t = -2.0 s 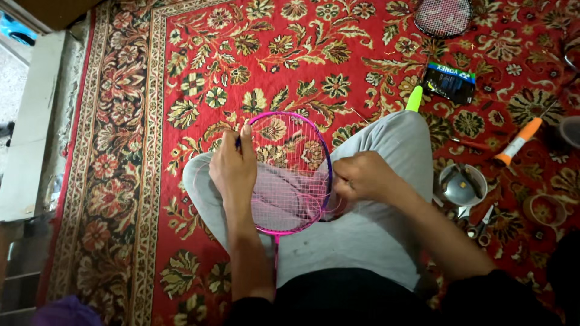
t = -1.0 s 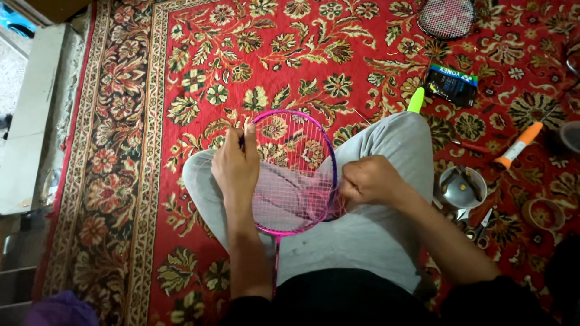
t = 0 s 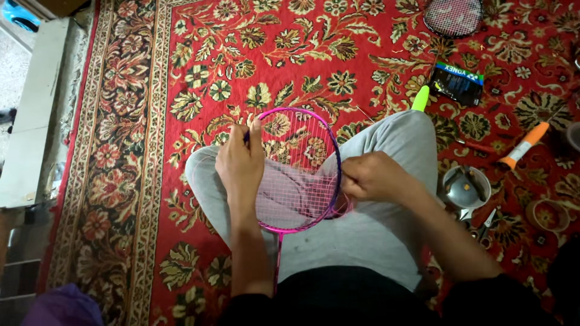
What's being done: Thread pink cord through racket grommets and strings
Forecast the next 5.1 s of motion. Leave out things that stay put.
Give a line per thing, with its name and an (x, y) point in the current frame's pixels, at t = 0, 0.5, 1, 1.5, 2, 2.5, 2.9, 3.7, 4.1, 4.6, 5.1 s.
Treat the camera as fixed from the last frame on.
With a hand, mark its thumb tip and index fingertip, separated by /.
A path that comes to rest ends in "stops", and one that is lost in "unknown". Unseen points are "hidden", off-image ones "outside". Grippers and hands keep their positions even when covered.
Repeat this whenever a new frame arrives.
pink and purple badminton racket: (293, 170) (272, 170) (292, 172) (271, 172) (284, 175) (286, 174) (292, 179) (302, 177) (310, 173) (322, 165) (325, 165)
thin pink cord: (343, 199) (346, 171) (345, 195) (355, 171) (342, 182) (343, 181) (354, 192) (361, 179) (362, 170) (370, 163) (372, 164)
left hand: (259, 125)/(252, 139) (228, 126)/(232, 146) (254, 127)/(249, 141) (227, 131)/(227, 147) (241, 132)/(240, 145) (243, 131)/(243, 145) (252, 133)/(250, 145) (273, 137)/(265, 151) (267, 167)/(270, 174) (281, 181)/(304, 175) (284, 183)/(310, 165)
right hand: (340, 181)/(354, 179) (405, 131)/(401, 106) (337, 176)/(359, 185) (384, 140)/(392, 127) (385, 148)/(373, 127) (366, 157)/(362, 137) (372, 195)/(357, 210) (368, 175)/(392, 182) (364, 162)/(384, 166) (369, 158)/(391, 162) (371, 156)/(391, 159)

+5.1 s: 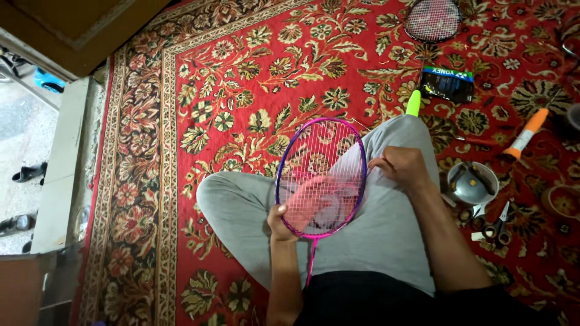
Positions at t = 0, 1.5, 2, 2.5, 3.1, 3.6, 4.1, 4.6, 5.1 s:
pink and purple badminton racket: (322, 177) (297, 186) (292, 188) (294, 190) (293, 191) (295, 189) (298, 189) (305, 196) (313, 193)
thin pink cord: (368, 170) (354, 187) (352, 201) (351, 206) (349, 209) (356, 212) (357, 214) (338, 198) (336, 197)
left hand: (286, 199)/(308, 179) (251, 198)/(244, 182) (247, 197)/(239, 180) (247, 197)/(239, 180) (249, 196)/(240, 178) (250, 197)/(240, 179) (254, 204)/(246, 187) (262, 213)/(251, 198) (302, 215)/(273, 188)
right hand: (366, 164)/(386, 163) (368, 169)/(357, 161) (348, 186)/(350, 188) (356, 186)/(358, 187) (346, 193)/(352, 192) (347, 196)/(348, 180) (343, 191)/(341, 178) (344, 195)/(342, 163) (341, 190)/(341, 158)

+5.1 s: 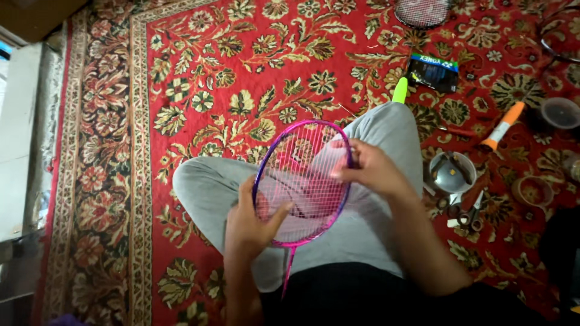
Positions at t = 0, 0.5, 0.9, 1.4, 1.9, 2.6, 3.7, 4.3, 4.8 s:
pink and purple badminton racket: (303, 183) (306, 185) (309, 185) (312, 184) (314, 184) (319, 184) (323, 187) stops
thin pink cord: (326, 188) (328, 188) (328, 186) (320, 174) (321, 171) (312, 167) (297, 166) (299, 181) (300, 193)
left hand: (291, 207)/(260, 177) (288, 204)/(266, 177) (292, 199)/(270, 178) (298, 195)/(280, 180) (302, 197)/(282, 176) (311, 195)/(289, 171) (286, 160)/(289, 157) (294, 187)/(285, 169) (299, 189)/(293, 171)
right hand: (333, 181)/(333, 148) (338, 152)/(330, 120) (329, 147)/(321, 114) (321, 142)/(313, 118) (316, 139)/(309, 116) (309, 146)/(303, 125) (299, 161)/(287, 154) (299, 175)/(296, 166) (300, 181)/(307, 184)

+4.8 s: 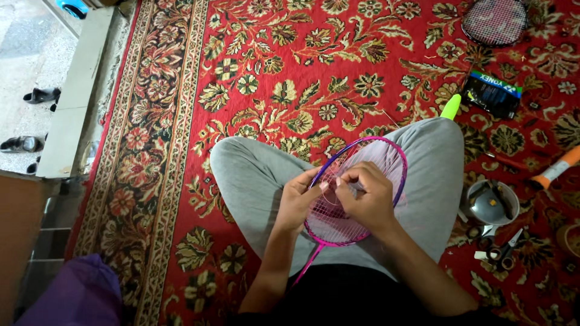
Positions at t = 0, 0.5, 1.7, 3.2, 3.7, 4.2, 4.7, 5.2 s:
pink and purple badminton racket: (354, 192) (354, 192) (357, 192) (361, 196) (346, 182) (361, 192) (360, 192) (367, 193)
thin pink cord: (333, 190) (331, 192) (333, 192) (327, 193) (343, 191) (336, 188) (336, 194) (338, 201)
left hand: (332, 186)/(329, 168) (333, 186)/(329, 167) (333, 190)/(333, 172) (331, 203)/(332, 176) (318, 181)/(305, 151) (333, 196)/(329, 167) (336, 199)/(334, 170) (337, 197)/(344, 178)
right hand: (336, 179)/(343, 183) (337, 180)/(343, 184) (339, 181)/(344, 186) (331, 184)/(326, 181) (351, 185)/(350, 185) (339, 176)/(344, 178) (338, 182)/(344, 185) (338, 181)/(348, 164)

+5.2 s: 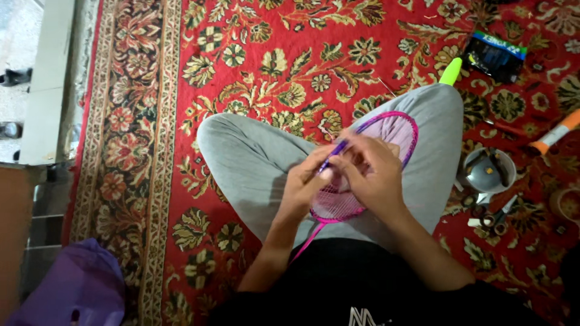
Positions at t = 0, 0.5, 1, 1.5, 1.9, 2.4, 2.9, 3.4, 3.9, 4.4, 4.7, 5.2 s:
pink and purple badminton racket: (363, 168) (291, 140) (316, 148) (319, 151) (321, 153) (324, 152) (325, 154) (332, 154) (339, 163) (340, 179) (346, 187) (347, 193)
thin pink cord: (333, 177) (422, 139) (375, 159) (374, 169) (374, 171) (376, 176) (243, 172) (245, 159) (248, 163) (249, 178) (256, 187) (253, 195)
left hand: (332, 172)/(339, 152) (254, 96)/(256, 106) (279, 95)/(277, 107) (283, 98)/(283, 110) (287, 103)/(286, 113) (289, 106)/(287, 111) (294, 123)/(294, 117) (305, 121)/(305, 112) (315, 131)/(318, 117) (316, 146)/(320, 130) (322, 153)/(325, 138) (327, 160)/(330, 144)
right hand: (333, 156)/(343, 138) (508, 125)/(503, 129) (379, 158)/(381, 160) (375, 166)/(376, 166) (375, 172)/(377, 147) (375, 165)/(370, 151) (364, 155)/(372, 140) (363, 158)/(370, 140) (364, 160)/(374, 126) (372, 153)/(374, 116) (374, 153)/(376, 118) (370, 155)/(371, 121)

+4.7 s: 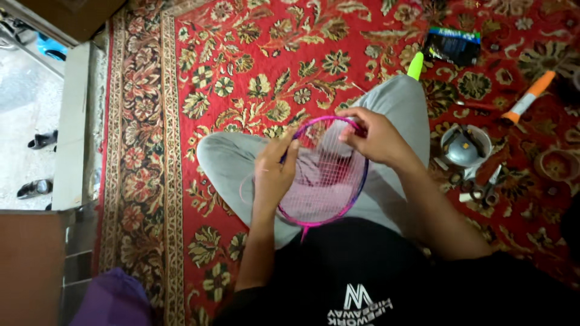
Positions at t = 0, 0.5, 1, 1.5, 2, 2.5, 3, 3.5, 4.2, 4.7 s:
pink and purple badminton racket: (323, 171) (323, 175) (325, 178) (322, 180) (321, 181) (324, 182) (323, 182) (320, 185) (328, 183) (327, 183)
thin pink cord: (246, 184) (245, 190) (248, 194) (248, 197) (246, 200) (253, 195) (251, 201) (252, 202) (303, 179) (298, 180)
left hand: (296, 144)/(295, 131) (299, 149)/(299, 135) (286, 148)/(295, 152) (285, 151)/(293, 161) (286, 153)/(294, 154) (294, 159)/(297, 156) (298, 165)/(297, 155) (291, 166)/(287, 156) (300, 178)/(297, 161) (296, 182)/(305, 169)
right hand: (343, 138)/(338, 109) (338, 140)/(333, 111) (328, 140)/(321, 113) (319, 143)/(309, 117) (310, 151)/(299, 136) (303, 158)/(290, 142) (312, 155)/(285, 128) (302, 169)/(302, 165) (307, 176)/(311, 177) (305, 175)/(309, 179)

